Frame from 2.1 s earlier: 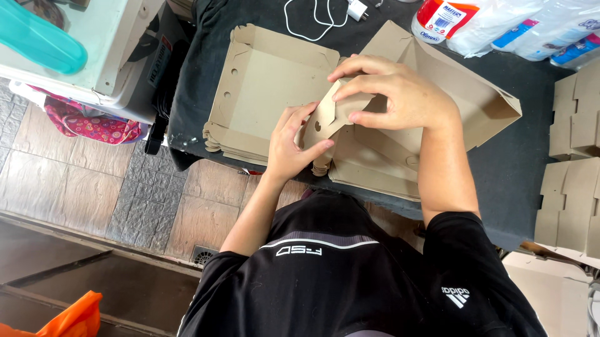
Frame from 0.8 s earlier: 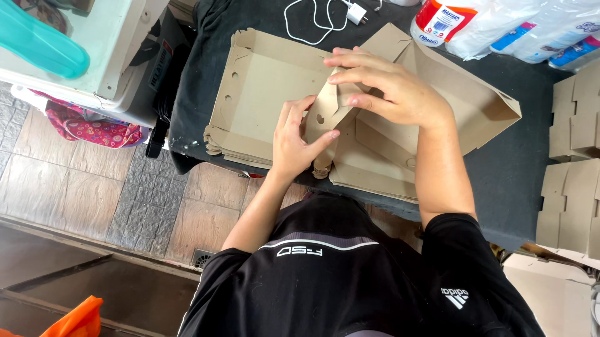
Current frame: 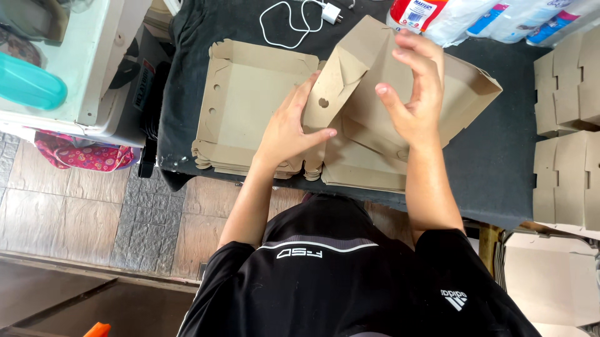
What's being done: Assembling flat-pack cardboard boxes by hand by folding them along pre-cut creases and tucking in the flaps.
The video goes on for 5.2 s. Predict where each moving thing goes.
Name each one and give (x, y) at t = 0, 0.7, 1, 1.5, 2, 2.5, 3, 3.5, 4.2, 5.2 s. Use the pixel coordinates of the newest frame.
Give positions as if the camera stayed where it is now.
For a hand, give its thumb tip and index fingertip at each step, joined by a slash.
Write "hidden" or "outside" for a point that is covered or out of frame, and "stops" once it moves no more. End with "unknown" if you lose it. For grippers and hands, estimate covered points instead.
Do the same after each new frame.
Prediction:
brown cardboard clamshell box: (389, 94) (395, 84) (401, 85) (397, 84) (394, 85) (395, 83) (398, 82) (404, 83) (383, 89) (363, 86)
left hand: (336, 131)/(318, 72) (359, 93)/(338, 48) (352, 89)/(342, 46) (340, 69)/(343, 50) (330, 67)/(333, 51) (335, 68)/(345, 55) (339, 66)/(346, 53) (352, 80)/(356, 62) (361, 118)/(324, 79) (336, 90)/(284, 74)
right hand: (382, 83)/(396, 54) (323, 166)/(332, 148) (323, 149)/(338, 150) (325, 143)/(335, 139) (325, 141)/(334, 127) (332, 130)/(337, 115) (343, 135)/(351, 121) (340, 128)/(341, 122) (357, 115)/(359, 102) (356, 135)/(339, 135)

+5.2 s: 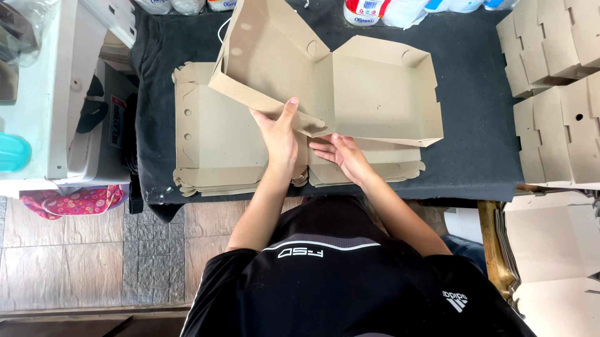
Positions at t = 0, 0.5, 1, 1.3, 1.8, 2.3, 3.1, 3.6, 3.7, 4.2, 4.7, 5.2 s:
brown cardboard clamshell box: (330, 84) (332, 82) (337, 81) (340, 82) (341, 83) (334, 85) (343, 84) (357, 78) (355, 77) (347, 80) (343, 77) (338, 79)
left hand: (302, 95)/(249, 88) (297, 101)/(253, 97) (307, 104)/(259, 97) (308, 102)/(260, 99) (319, 109)/(266, 100) (313, 106)/(260, 97) (322, 137)/(278, 108) (333, 144)/(308, 105) (335, 144)/(312, 106) (336, 143)/(319, 111) (339, 144)/(339, 117) (337, 149)/(333, 115)
right hand: (334, 134)/(318, 137) (339, 123)/(314, 132) (335, 123)/(316, 132) (336, 123)/(322, 135) (328, 125)/(321, 138) (336, 140)/(327, 139) (433, 117)/(429, 100) (400, 118)/(410, 90) (397, 117)/(408, 89) (380, 122)/(391, 87) (375, 122)/(384, 86) (348, 143)/(366, 95)

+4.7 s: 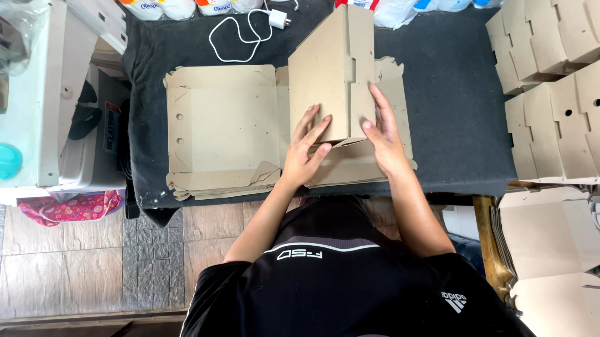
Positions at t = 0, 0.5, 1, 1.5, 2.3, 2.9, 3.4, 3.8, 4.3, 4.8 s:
brown cardboard clamshell box: (332, 77) (325, 79) (307, 88) (310, 85) (333, 97) (384, 87) (558, 69) outside (576, 67) (501, 68)
left hand: (331, 143)/(330, 116) (327, 148)/(323, 114) (309, 131)/(284, 118) (299, 132)/(284, 122) (284, 136)/(273, 120) (319, 137)/(307, 106) (394, 117)/(399, 64) (512, 77)/(532, 12) (450, 41)/(455, 31) (423, 36)/(413, 34)
right hand: (364, 120)/(373, 84) (338, 142)/(355, 93) (322, 162)/(309, 138) (358, 138)/(366, 132) (380, 138)/(391, 126) (412, 165)/(434, 132) (497, 202)/(558, 156) (581, 218)/outside (517, 172)/(569, 142) (468, 139)/(494, 114)

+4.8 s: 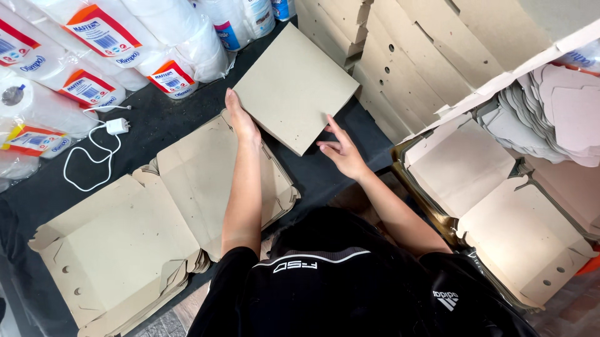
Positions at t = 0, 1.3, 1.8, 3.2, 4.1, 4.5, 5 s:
brown cardboard clamshell box: (295, 88) (285, 63) (285, 66) (279, 81) stops
brown cardboard clamshell box: (171, 215) (171, 215) (171, 215) (171, 215) (168, 218) (162, 219) (157, 222)
left hand: (230, 88)/(229, 84) (292, 106)/(264, 88) (282, 116)/(268, 95) (282, 176)/(269, 156) (266, 183)/(264, 180) (258, 190)/(256, 172) (251, 190)/(253, 188)
right hand: (322, 147)/(329, 115) (298, 127)/(300, 100) (302, 136)/(302, 112) (278, 190)/(276, 176) (278, 201)/(278, 181) (270, 211)/(270, 196) (272, 217)/(269, 207)

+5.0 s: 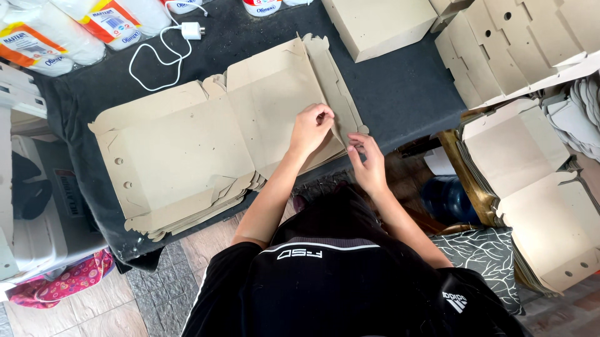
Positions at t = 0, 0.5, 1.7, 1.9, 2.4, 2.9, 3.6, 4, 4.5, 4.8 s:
brown cardboard clamshell box: (234, 129) (234, 130) (234, 131) (236, 130) (236, 132) (238, 130) (236, 132) (212, 118) (227, 134) (226, 144)
left hand: (331, 117)/(333, 116) (342, 140)/(337, 102) (292, 140)/(298, 137) (293, 140)/(299, 136) (295, 141)/(302, 138) (297, 147)/(302, 144) (293, 163)/(304, 156) (294, 157)/(293, 136) (297, 127)/(287, 112) (297, 121)/(284, 100)
right hand: (350, 146)/(350, 136) (341, 144)/(345, 129) (351, 114)/(348, 107) (361, 110)/(359, 99) (339, 120)/(355, 96) (343, 118)/(348, 103) (320, 76)/(318, 46) (333, 87)/(330, 50) (344, 106)/(347, 90) (349, 109)/(350, 98)

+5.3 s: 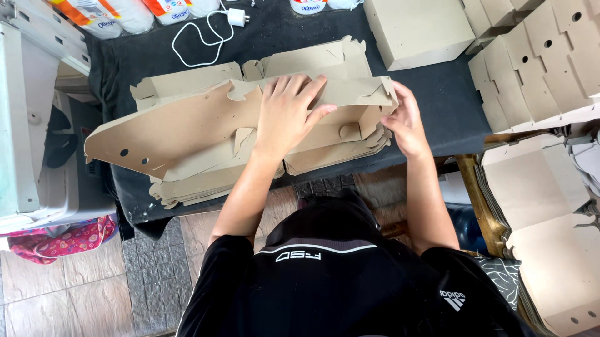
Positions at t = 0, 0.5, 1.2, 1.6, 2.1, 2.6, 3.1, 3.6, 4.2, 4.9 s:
brown cardboard clamshell box: (251, 122) (253, 125) (253, 125) (253, 125) (254, 124) (253, 124) (252, 121) (253, 121) (264, 114) (276, 114)
left hand: (337, 107)/(321, 82) (336, 114)/(322, 87) (333, 115)/(322, 89) (333, 113)/(322, 87) (333, 114)/(322, 87) (333, 116)/(321, 84) (333, 114)/(321, 82) (333, 115)/(320, 81) (345, 99)/(330, 65) (229, 99)/(218, 84)
right hand: (381, 116)/(389, 82) (397, 85)/(389, 70) (419, 67)/(414, 74) (420, 76)/(473, 41) (407, 95)/(409, 66) (391, 103)/(382, 87) (381, 99)/(383, 69) (377, 94)/(381, 69) (399, 75)/(401, 46) (393, 77)/(377, 69)

